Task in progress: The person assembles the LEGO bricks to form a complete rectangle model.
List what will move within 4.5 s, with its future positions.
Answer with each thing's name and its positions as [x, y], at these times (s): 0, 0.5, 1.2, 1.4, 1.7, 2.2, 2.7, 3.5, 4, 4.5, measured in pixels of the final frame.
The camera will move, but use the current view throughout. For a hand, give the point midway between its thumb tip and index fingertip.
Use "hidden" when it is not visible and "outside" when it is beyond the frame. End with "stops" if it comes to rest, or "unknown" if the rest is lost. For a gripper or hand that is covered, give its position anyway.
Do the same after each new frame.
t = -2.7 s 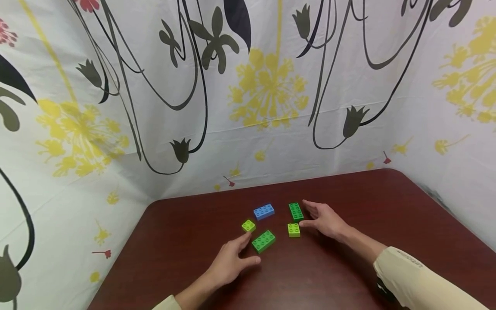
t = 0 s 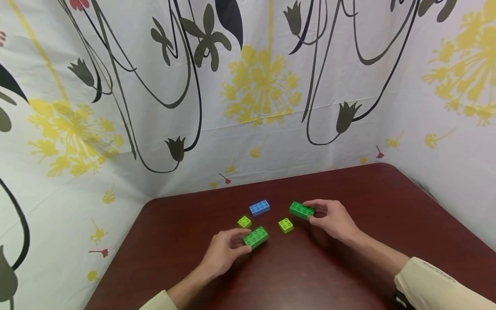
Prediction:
green 2x4 LEGO brick: [256, 238] [259, 245] [269, 255] [273, 257] stops
darker green 2x4 LEGO brick: [301, 210] [305, 236] [302, 251] [301, 253] stops
left hand: [257, 240] [260, 247] [269, 257] [272, 259] [274, 258] [275, 257] [275, 257] [268, 241] [254, 212] [251, 204]
right hand: [310, 213] [314, 239] [310, 252] [308, 252] [307, 253] [305, 252] stops

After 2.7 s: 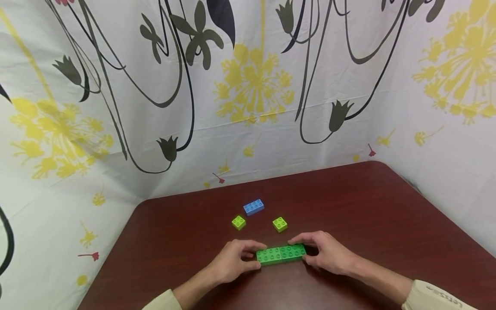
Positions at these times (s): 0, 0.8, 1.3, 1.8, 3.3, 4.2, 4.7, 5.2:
blue 2x4 LEGO brick: [253, 207] [253, 207] [253, 207] [253, 207] [251, 204] [267, 224] [277, 244] [280, 248]
left hand: [269, 257] [262, 240] [248, 212] [245, 204] [251, 204] [266, 225] [275, 245] [279, 248]

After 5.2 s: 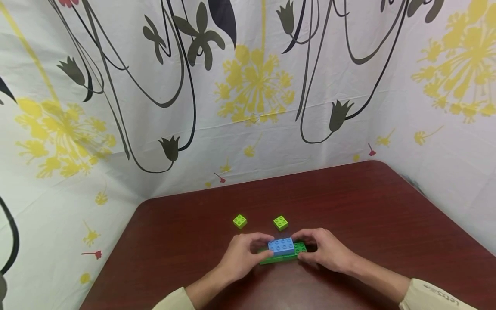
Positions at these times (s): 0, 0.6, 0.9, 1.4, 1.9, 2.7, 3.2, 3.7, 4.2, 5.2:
right hand: [297, 248] [297, 249] [297, 249] [297, 249] [297, 249] [289, 245] [289, 246] [288, 247] [289, 247] [288, 241]

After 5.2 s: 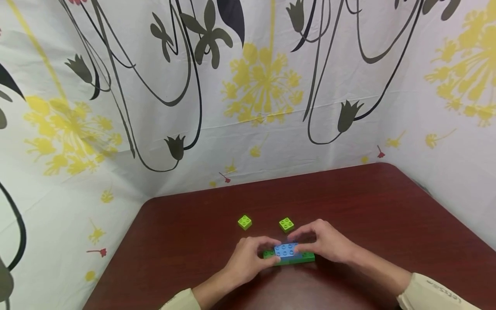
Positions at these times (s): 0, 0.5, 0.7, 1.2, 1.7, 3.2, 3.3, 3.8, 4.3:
lime 2x2 LEGO brick: [286, 225] [286, 225] [286, 225] [286, 225] [287, 224] [306, 243] [306, 244] [307, 247] [306, 248]
right hand: [295, 244] [293, 224] [291, 222] [289, 223] [289, 223] [307, 242] [307, 243] [306, 248] [306, 249]

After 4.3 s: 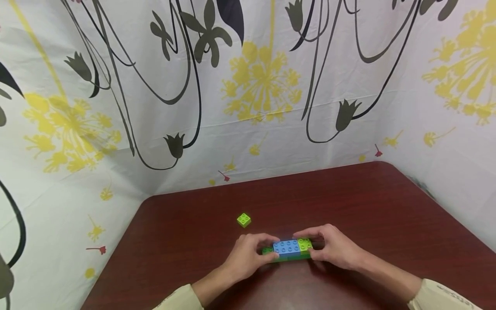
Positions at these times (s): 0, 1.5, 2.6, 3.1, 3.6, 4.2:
left hand: [285, 249] [284, 249] [271, 239] [245, 219] [244, 217] [248, 218]

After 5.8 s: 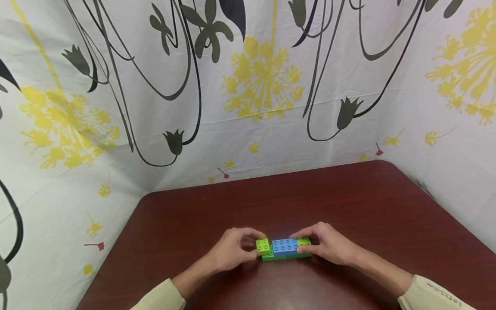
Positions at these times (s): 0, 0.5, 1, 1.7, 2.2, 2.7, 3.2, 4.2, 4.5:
green 2x4 LEGO brick: [273, 257] [273, 257] [273, 257] [273, 257] [271, 256] [265, 253] [266, 253] [265, 253] [265, 246]
darker green 2x4 LEGO brick: [299, 256] [299, 256] [299, 256] [299, 256] [296, 255] [287, 251] [289, 252] [289, 251] [288, 243]
blue 2x4 LEGO brick: [285, 246] [285, 246] [285, 246] [285, 246] [282, 245] [275, 242] [276, 242] [276, 241] [276, 233]
lime 2x2 LEGO brick: [304, 242] [304, 242] [304, 242] [304, 242] [301, 243] [294, 239] [294, 239] [294, 239] [294, 231]
lime 2x2 LEGO brick: [263, 245] [266, 247] [267, 248] [267, 248] [264, 247] [257, 243] [258, 243] [258, 242] [257, 234]
left hand: [268, 246] [272, 248] [273, 249] [273, 249] [269, 248] [263, 243] [263, 244] [263, 244] [261, 235]
right hand: [297, 244] [297, 244] [297, 244] [297, 245] [296, 243] [294, 242] [296, 242] [297, 243] [298, 232]

